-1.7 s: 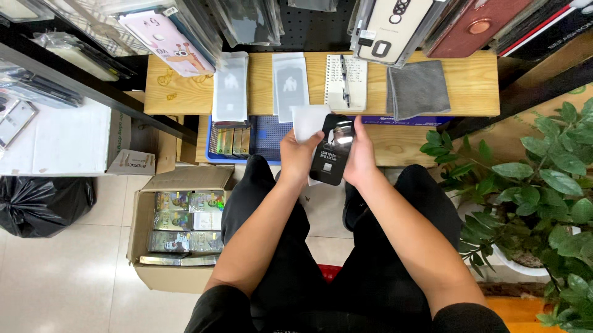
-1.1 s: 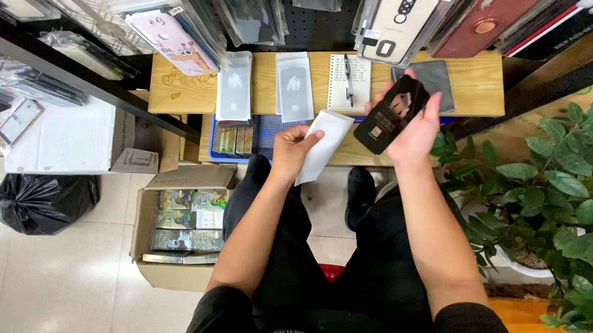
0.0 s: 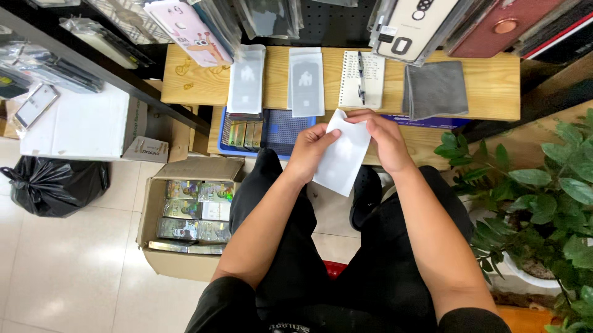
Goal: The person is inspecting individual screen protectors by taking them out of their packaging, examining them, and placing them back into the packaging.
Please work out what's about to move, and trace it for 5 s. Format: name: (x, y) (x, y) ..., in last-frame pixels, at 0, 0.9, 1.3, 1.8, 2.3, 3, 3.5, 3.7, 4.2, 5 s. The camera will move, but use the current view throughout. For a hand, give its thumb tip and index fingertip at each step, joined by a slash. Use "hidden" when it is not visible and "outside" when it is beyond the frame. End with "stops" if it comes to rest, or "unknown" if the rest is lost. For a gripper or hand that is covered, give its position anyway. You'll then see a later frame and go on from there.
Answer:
black glass screen protector: (342, 154) (273, 103) (246, 84) stops
white translucent sleeve: (342, 154) (249, 74) (246, 83) stops
black glass screen protector: (307, 84) (307, 84) (305, 82) (321, 94) (371, 112) (369, 136) (373, 144) (379, 145) (389, 139) (360, 160)
white translucent sleeve: (307, 84) (307, 84) (305, 82) (321, 94) (371, 112) (369, 137) (371, 146) (374, 154) (377, 167) (342, 160)
left hand: (339, 132)/(340, 131) (259, 76)/(238, 61) (317, 105)/(289, 87) (315, 114)/(311, 104) (353, 145)/(333, 119) (361, 160)/(360, 152) (358, 161)/(357, 158) (359, 168)/(358, 168) (383, 170)/(390, 165) (343, 131)/(385, 154)
right hand: (370, 122)/(349, 121) (342, 135)/(339, 126) (342, 139)/(339, 130) (345, 129)/(345, 119) (384, 106)/(379, 102) (374, 120)/(377, 113) (395, 114)/(396, 112) (403, 112)/(404, 111) (421, 104)/(383, 98) (393, 107)/(364, 119)

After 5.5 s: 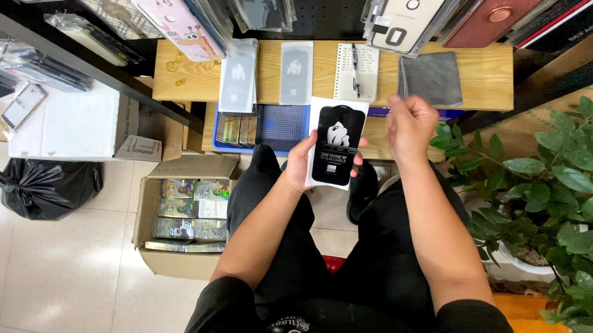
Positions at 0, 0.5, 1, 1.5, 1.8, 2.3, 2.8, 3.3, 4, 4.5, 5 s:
black glass screen protector: (337, 145) (331, 139) (332, 141) (333, 135) (337, 137) (325, 128) (315, 124) (319, 123) (295, 111) (317, 125) (323, 131)
white translucent sleeve: (320, 139) (311, 135) (311, 136) (313, 130) (317, 133) (305, 122) (292, 118) (297, 118) (268, 105) (294, 119) (305, 121)
left hand: (315, 120)/(361, 135) (307, 118)/(356, 127) (307, 118)/(355, 129) (313, 117)/(351, 123) (317, 116)/(357, 127) (307, 104)/(338, 111) (293, 104)/(331, 106) (301, 106)/(331, 110) (268, 97)/(310, 90) (293, 110)/(326, 111) (299, 110)/(338, 115)
right hand: (387, 97)/(389, 110) (388, 97)/(394, 118) (381, 98)/(381, 109) (377, 101)/(378, 97) (365, 123)/(367, 87) (333, 152)/(324, 117) (331, 163)/(317, 129) (317, 163)/(309, 126) (314, 178)/(302, 143) (326, 148)/(319, 110) (324, 156)/(308, 121)

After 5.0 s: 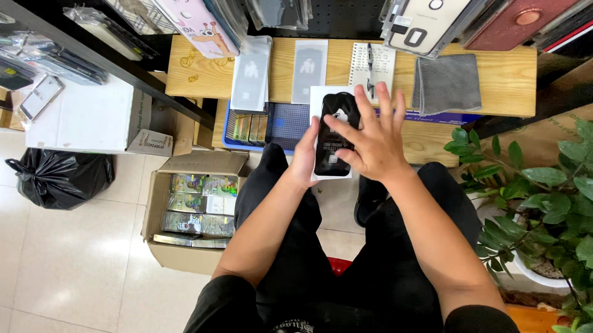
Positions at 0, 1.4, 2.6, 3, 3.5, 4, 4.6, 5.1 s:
black glass screen protector: (335, 132) (348, 140) (338, 138) (330, 133) (317, 124) (306, 114) stops
white translucent sleeve: (318, 122) (336, 122) (319, 124) (310, 118) (294, 108) (278, 99) (273, 102) (273, 102)
left hand: (313, 110)/(352, 117) (340, 122)/(350, 112) (320, 114)/(353, 126) (312, 109)/(341, 119) (296, 106)/(326, 108) (282, 101)/(314, 88) (275, 102)/(302, 90) (274, 100)/(302, 90)
right hand: (336, 158)/(321, 122) (340, 155)/(339, 112) (357, 139)/(361, 95) (347, 151)/(348, 103) (323, 168)/(332, 121) (319, 155)/(330, 134) (315, 168)/(316, 147) (319, 170)/(314, 148)

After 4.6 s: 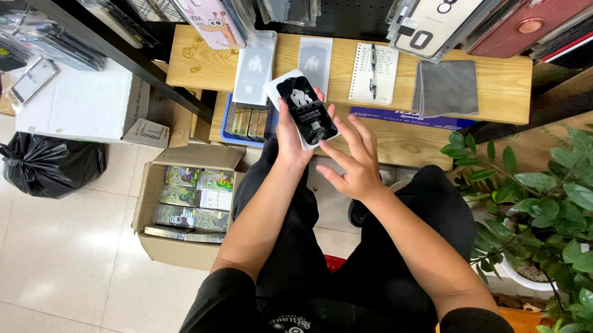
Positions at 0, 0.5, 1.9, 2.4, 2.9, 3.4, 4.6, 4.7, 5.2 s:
black glass screen protector: (307, 110) (306, 110) (360, 138) (365, 139) (402, 132) (400, 133) (396, 130) stops
white translucent sleeve: (277, 96) (277, 97) (353, 133) (354, 132) (313, 121) (317, 124) (328, 131) (330, 132) (347, 123)
left hand: (279, 96)/(307, 86) (279, 95)/(307, 86) (368, 174)/(357, 107) (372, 177)/(352, 108) (310, 112)/(313, 97) (308, 115)/(311, 103) (316, 119)/(324, 109) (317, 119)/(325, 108) (345, 135)/(338, 102)
right hand: (318, 164)/(320, 143) (321, 165)/(318, 143) (396, 132)/(367, 116) (385, 138)/(359, 104) (456, 108)/(394, 82) (445, 110)/(402, 85) (442, 105)/(401, 81) stops

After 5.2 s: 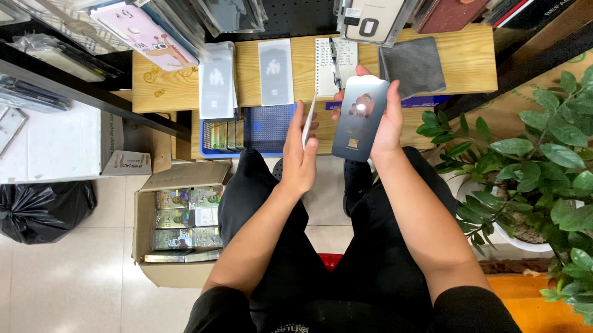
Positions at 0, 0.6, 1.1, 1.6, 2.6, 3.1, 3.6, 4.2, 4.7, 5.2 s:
black glass screen protector: (359, 118) (348, 123) (330, 129) (328, 136) (394, 107) (394, 108) (385, 113) (393, 109) stops
white translucent sleeve: (309, 123) (314, 135) (310, 157) (306, 158) (332, 156) (331, 171) stops
left hand: (308, 136)/(297, 104) (341, 149)/(310, 111) (315, 144)/(332, 129) (307, 134)/(349, 136) (336, 147)/(342, 154) (339, 156)/(339, 156) (338, 159)/(335, 168) (337, 157)/(339, 166) stops
right hand: (400, 86)/(357, 69) (387, 95)/(347, 76) (380, 99)/(358, 73) (373, 102)/(344, 80) (439, 79)/(386, 57) (442, 75)/(408, 55) (433, 76)/(396, 59) (440, 75)/(406, 55) (438, 75)/(401, 58) (436, 76)/(397, 61)

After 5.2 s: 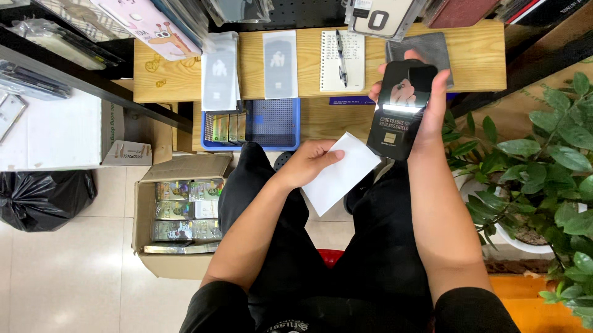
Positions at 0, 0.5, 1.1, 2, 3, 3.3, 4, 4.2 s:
black glass screen protector: (402, 109) (342, 133) (249, 109) (218, 75) stops
white translucent sleeve: (338, 173) (339, 159) (249, 109) (218, 75) stops
black glass screen protector: (280, 65) (280, 65) (280, 65) (280, 59) (345, 102) (344, 112) (326, 115) (330, 121)
white translucent sleeve: (280, 65) (280, 65) (280, 65) (280, 59) (345, 102) (344, 112) (325, 119) (329, 126)
left hand: (342, 153)/(345, 162) (342, 139)/(343, 138) (246, 93)/(245, 87) (293, 84)/(268, 65) (345, 143)/(327, 127) (335, 134)/(330, 130) (336, 138)/(333, 134) (335, 146)/(333, 147)
right hand: (448, 73)/(408, 57) (372, 99)/(347, 87) (325, 120)/(323, 104) (316, 138)/(313, 125) (335, 99)/(336, 103) (340, 106)/(340, 108) (325, 128)/(327, 130) (335, 121)/(338, 119)

